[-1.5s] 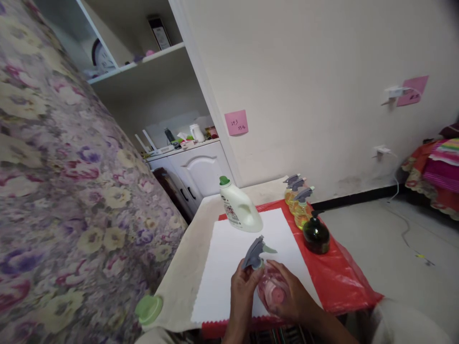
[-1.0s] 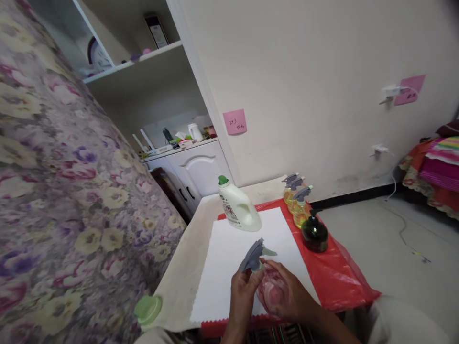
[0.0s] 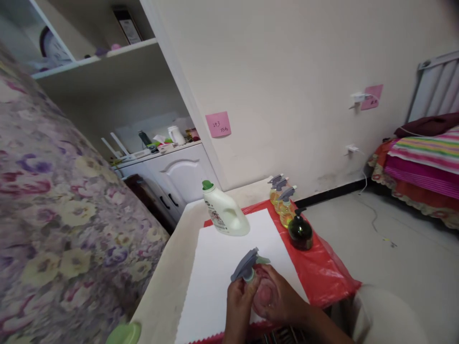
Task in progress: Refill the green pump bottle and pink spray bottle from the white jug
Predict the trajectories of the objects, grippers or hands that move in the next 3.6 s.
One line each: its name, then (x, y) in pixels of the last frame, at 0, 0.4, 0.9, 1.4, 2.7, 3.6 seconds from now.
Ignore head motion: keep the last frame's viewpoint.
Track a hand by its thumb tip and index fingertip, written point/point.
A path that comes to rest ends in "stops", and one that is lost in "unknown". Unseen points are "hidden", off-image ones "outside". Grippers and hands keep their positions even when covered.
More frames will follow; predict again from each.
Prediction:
pink spray bottle: (263, 291) (268, 292) (297, 273) (317, 259) stops
left hand: (258, 277)/(259, 275) (266, 273)/(268, 271) (254, 281)/(252, 268) (254, 285)/(253, 277) (253, 286)/(254, 280) (252, 288)/(254, 281)
right hand: (257, 310)/(253, 267) (267, 316)/(264, 266) (295, 291)/(296, 253) (313, 271)/(320, 242) (312, 269)/(318, 241) (317, 271)/(329, 242)

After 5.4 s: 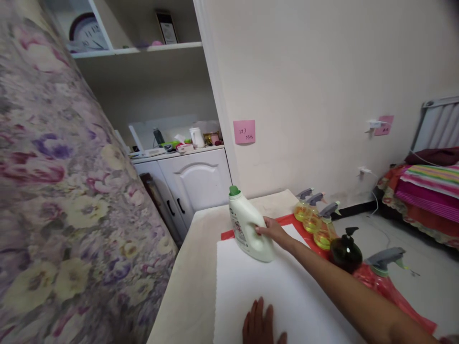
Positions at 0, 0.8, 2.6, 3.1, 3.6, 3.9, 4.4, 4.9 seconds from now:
white jug with green spout: (249, 227) (277, 258) (286, 263) stops
right hand: (256, 223)/(256, 225) (277, 276)/(274, 263) (329, 319)/(322, 314) (326, 320)/(319, 315) (328, 321)/(322, 317) stops

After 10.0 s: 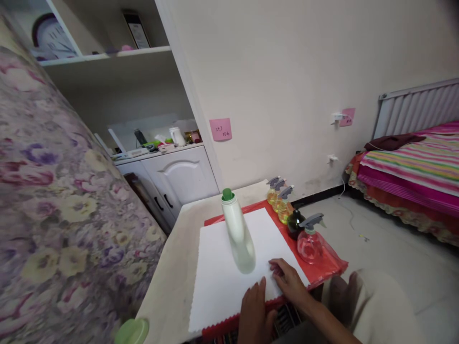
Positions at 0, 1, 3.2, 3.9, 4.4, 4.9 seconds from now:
left hand: (267, 312)/(265, 281) (268, 249)/(242, 221) unknown
right hand: (276, 275)/(269, 264) (291, 242)/(301, 205) unknown

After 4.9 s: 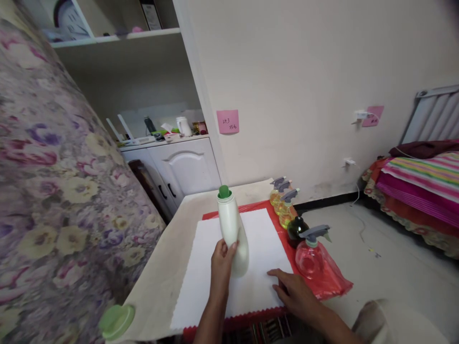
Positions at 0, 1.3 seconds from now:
white jug with green spout: (233, 233) (231, 245)
left hand: (236, 243)/(234, 239) (237, 266)/(235, 261)
right hand: (277, 286)/(268, 275) (283, 277)/(277, 268)

